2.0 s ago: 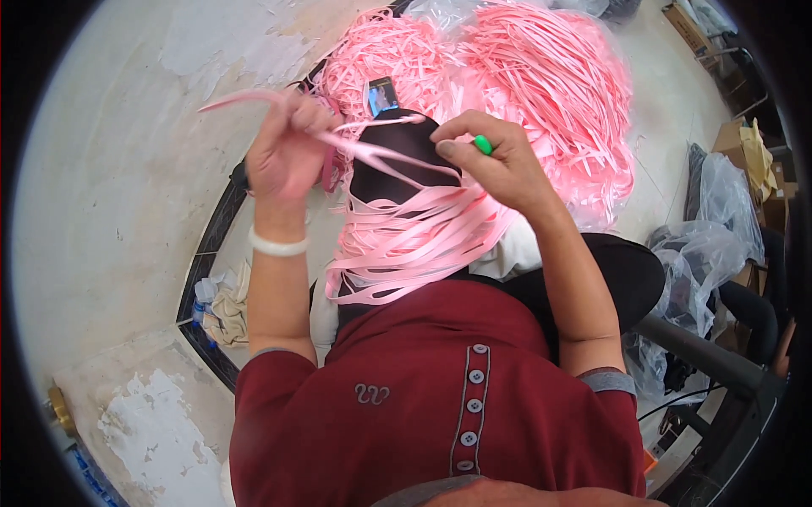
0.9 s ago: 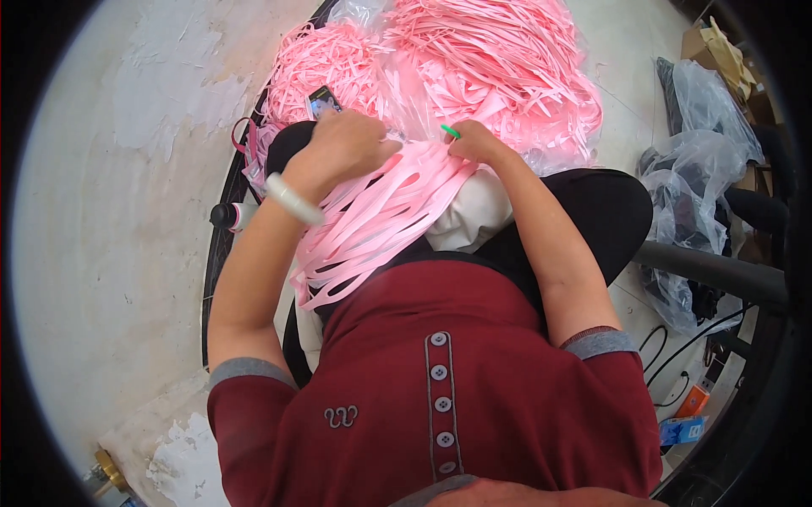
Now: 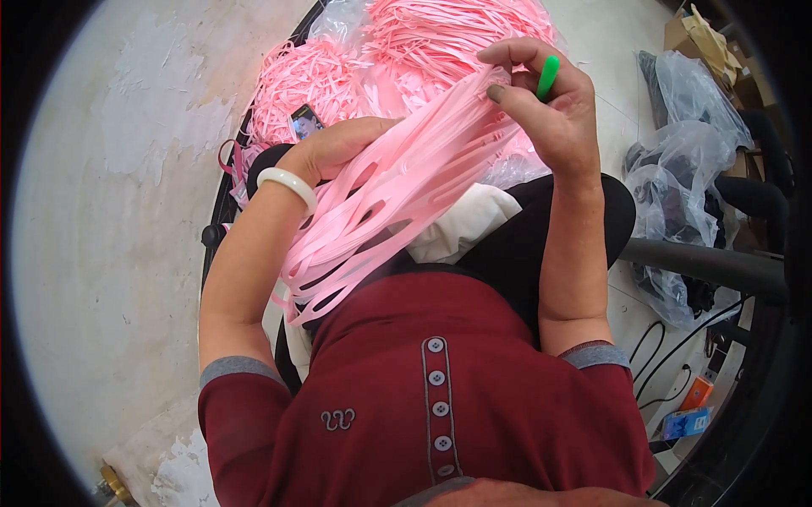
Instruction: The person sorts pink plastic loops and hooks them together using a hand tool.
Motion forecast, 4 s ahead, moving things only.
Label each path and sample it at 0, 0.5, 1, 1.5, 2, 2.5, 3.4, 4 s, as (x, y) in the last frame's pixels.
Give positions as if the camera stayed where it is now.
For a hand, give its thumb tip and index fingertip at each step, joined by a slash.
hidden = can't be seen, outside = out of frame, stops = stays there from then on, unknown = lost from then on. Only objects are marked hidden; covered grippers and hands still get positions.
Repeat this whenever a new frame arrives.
green-handled hook tool: (547, 77) (559, 155) (541, 139) (508, 138) (625, 229) (607, 264) (579, 173) (620, 187)
sheet of joined pink plastic loops: (400, 184) (396, 164) (394, 179) (381, 174) (378, 216) (470, 226) (455, 219) (482, 214)
left hand: (403, 118)/(421, 135) (347, 80)/(362, 76) (365, 101)/(380, 93) (315, 81)/(334, 62) (173, 41)/(182, 18) (557, 122)/(552, 121) (488, 139)/(490, 140) (524, 148)/(528, 147)
right hand: (498, 93)/(487, 60) (519, 162)/(516, 112) (499, 154)/(503, 102) (472, 158)/(468, 134) (573, 220)/(587, 208) (595, 261)/(593, 271) (537, 158)/(541, 144) (571, 159)/(573, 147)

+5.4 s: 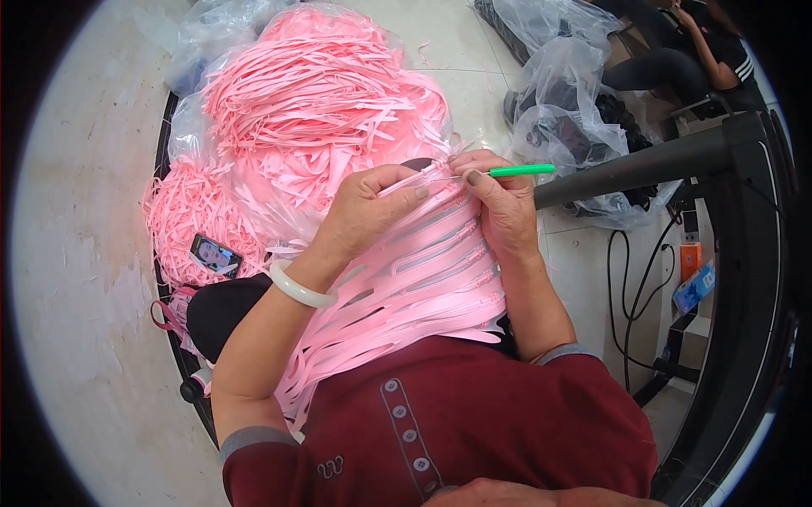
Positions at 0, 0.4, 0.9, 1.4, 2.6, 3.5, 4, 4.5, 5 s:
green-handled hook tool: (518, 171) (516, 174) (513, 185) (531, 151) (524, 155) (524, 137) (528, 155) (533, 139) (443, 220)
sheet of joined pink plastic loops: (406, 276) (406, 279) (411, 284) (413, 272) (413, 281) (417, 279) (390, 281) (394, 284) (389, 298)
left hand: (427, 192)/(428, 187) (425, 195)/(425, 193) (431, 203)/(411, 208) (424, 187)/(427, 180) (436, 205)/(434, 203) (454, 178)/(451, 167) (212, 186)/(215, 176) (379, 211)/(368, 194) (386, 198)/(384, 201)
right hand: (466, 178)/(461, 169) (465, 182)/(459, 176) (467, 170)/(465, 165) (486, 148)/(476, 144) (480, 154)/(475, 153) (500, 156)/(490, 153) (508, 170)/(505, 168) (507, 151)/(499, 149) (403, 197)/(397, 176)

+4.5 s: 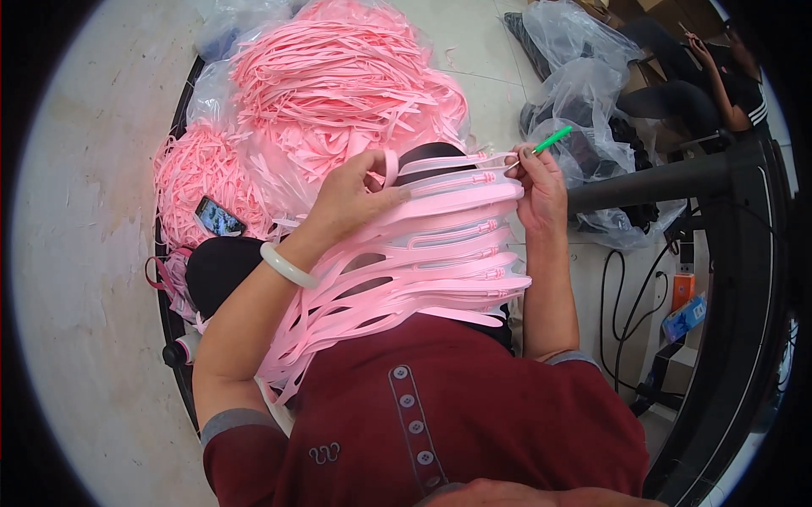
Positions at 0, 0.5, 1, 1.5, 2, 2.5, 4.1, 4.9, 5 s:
green-handled hook tool: (551, 141) (465, 197) (465, 200) (552, 109) (546, 119) (514, 189) (505, 139) (469, 176) (463, 178)
sheet of joined pink plastic loops: (403, 260) (402, 267) (401, 267) (407, 258) (408, 256) (401, 261) (392, 261) (390, 266) (387, 267)
left hand: (400, 186)/(390, 171) (412, 171)/(408, 175) (411, 177)/(404, 170) (404, 191)/(404, 189) (390, 167)/(396, 172) (384, 175)/(397, 183) (382, 175)/(386, 177) (373, 183)/(371, 190) (371, 189)/(369, 193)
right hand: (526, 149)/(519, 146) (430, 171)/(428, 150) (422, 172)/(423, 164) (531, 97)/(531, 100) (521, 107)/(511, 120) (464, 183)/(454, 181) (459, 126)/(431, 128) (433, 188)/(424, 181) (426, 194)/(417, 185)

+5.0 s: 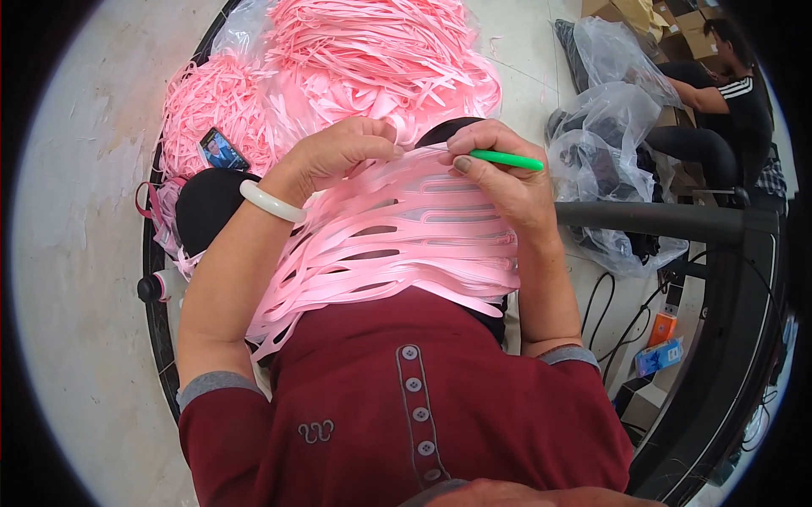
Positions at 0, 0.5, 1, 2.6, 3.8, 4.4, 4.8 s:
green-handled hook tool: (504, 158) (493, 156) (499, 153) (527, 156) (509, 162) (525, 150) (514, 166)
left hand: (400, 147)/(396, 152) (407, 165)/(407, 161) (409, 174)/(418, 168) (417, 171)/(418, 170) (422, 166)/(403, 173) (430, 158)/(431, 163) (424, 164)/(419, 165)
right hand: (461, 165)/(454, 153) (451, 166)/(449, 155) (447, 167)/(445, 157) (464, 160)/(463, 155) (460, 153)/(456, 156) (473, 150)/(466, 151) (459, 160)/(460, 159)

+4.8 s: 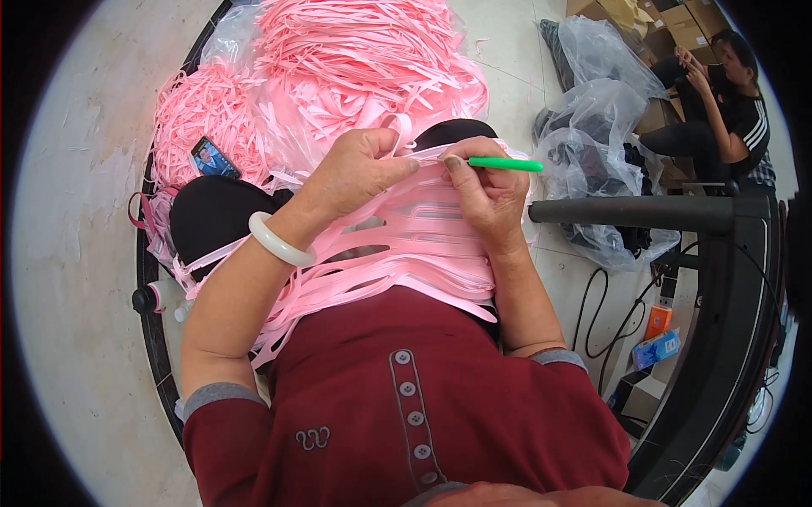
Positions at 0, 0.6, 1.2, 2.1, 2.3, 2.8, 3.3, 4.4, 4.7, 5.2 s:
green-handled hook tool: (502, 164) (528, 160) (535, 174) (499, 225) (514, 129) (514, 109) (508, 108) (537, 165) (505, 167) (500, 183)
sheet of joined pink plastic loops: (391, 238) (398, 242) (408, 233) (391, 241) (402, 232) (409, 226) (420, 237) (398, 233) stops
left hand: (414, 165)/(410, 166) (432, 178)/(427, 180) (436, 163)/(439, 156) (424, 115)/(417, 131) (431, 118)/(430, 133) (390, 143)/(364, 144) (482, 146)/(477, 139) (411, 164)/(405, 168) (417, 172)/(408, 179) (417, 171)/(406, 180)
right hand: (449, 160)/(450, 159) (480, 143)/(487, 142) (500, 158)/(494, 151) (472, 212)/(476, 200) (487, 148)/(496, 140) (494, 134)/(499, 140) (497, 126)/(502, 128) (480, 160)/(468, 156) (449, 169)/(444, 159) (447, 174)/(443, 163)

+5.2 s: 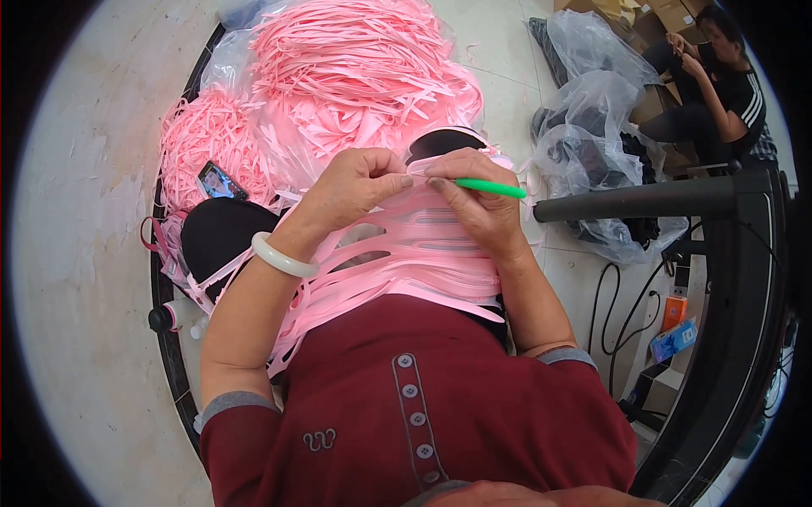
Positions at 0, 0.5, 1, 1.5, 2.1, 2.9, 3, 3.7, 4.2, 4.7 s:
green-handled hook tool: (488, 186) (470, 215) (599, 158) (592, 164) (486, 194) (486, 211) (544, 180) (509, 167) (540, 136) (529, 117)
left hand: (409, 182)/(400, 191) (416, 184)/(403, 194) (402, 186)/(388, 194) (410, 175)/(404, 172) (406, 178)/(402, 183) (417, 151)/(413, 165) (429, 166)/(425, 176) (422, 175)/(408, 141) (431, 174)/(422, 159) (420, 170)/(410, 160)
right hand: (437, 182)/(431, 173) (430, 185)/(430, 178) (574, 146)/(573, 142) (560, 150)/(555, 147) (429, 198)/(431, 191) (433, 229)/(432, 231) (470, 203)/(467, 203) (480, 146)/(486, 144) (501, 144)/(510, 141) (514, 110)/(521, 109)

